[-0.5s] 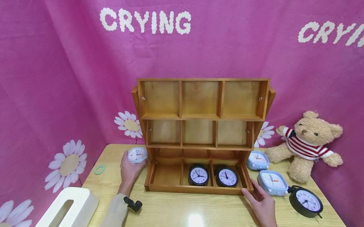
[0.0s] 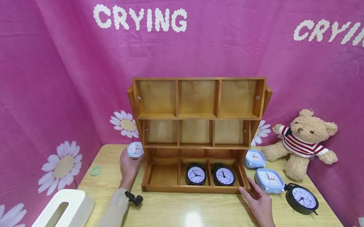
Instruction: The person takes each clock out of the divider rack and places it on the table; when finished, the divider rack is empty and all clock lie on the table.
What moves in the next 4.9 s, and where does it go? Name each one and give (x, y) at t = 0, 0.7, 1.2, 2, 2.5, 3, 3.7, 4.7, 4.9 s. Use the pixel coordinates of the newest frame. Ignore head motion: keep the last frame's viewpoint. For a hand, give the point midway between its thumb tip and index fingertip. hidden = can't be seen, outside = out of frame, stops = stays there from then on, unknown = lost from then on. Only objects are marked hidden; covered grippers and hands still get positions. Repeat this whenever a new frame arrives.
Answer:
black round alarm clock: (196, 175) (196, 175) (196, 175) (197, 173) (197, 173) (197, 172) (196, 170) (170, 178) (159, 179)
left hand: (141, 150) (152, 158) (189, 167) (201, 179) (201, 178) (200, 171) (198, 169) (175, 175) (164, 176)

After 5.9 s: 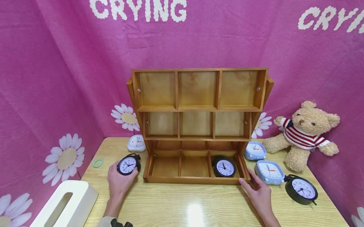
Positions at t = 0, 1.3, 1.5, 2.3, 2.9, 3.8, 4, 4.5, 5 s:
left hand: (133, 163) (145, 157) (154, 160) (181, 163) (201, 162) (225, 163) (228, 165) (230, 167) (230, 164)

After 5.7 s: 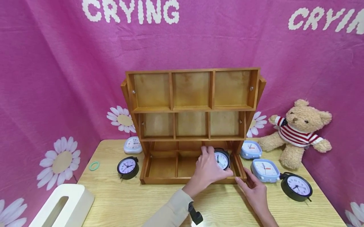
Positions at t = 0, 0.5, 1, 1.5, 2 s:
black round alarm clock: (220, 161) (206, 163) (186, 166) (161, 179) (129, 192)
left hand: (222, 158) (209, 160) (190, 163) (166, 174) (135, 187)

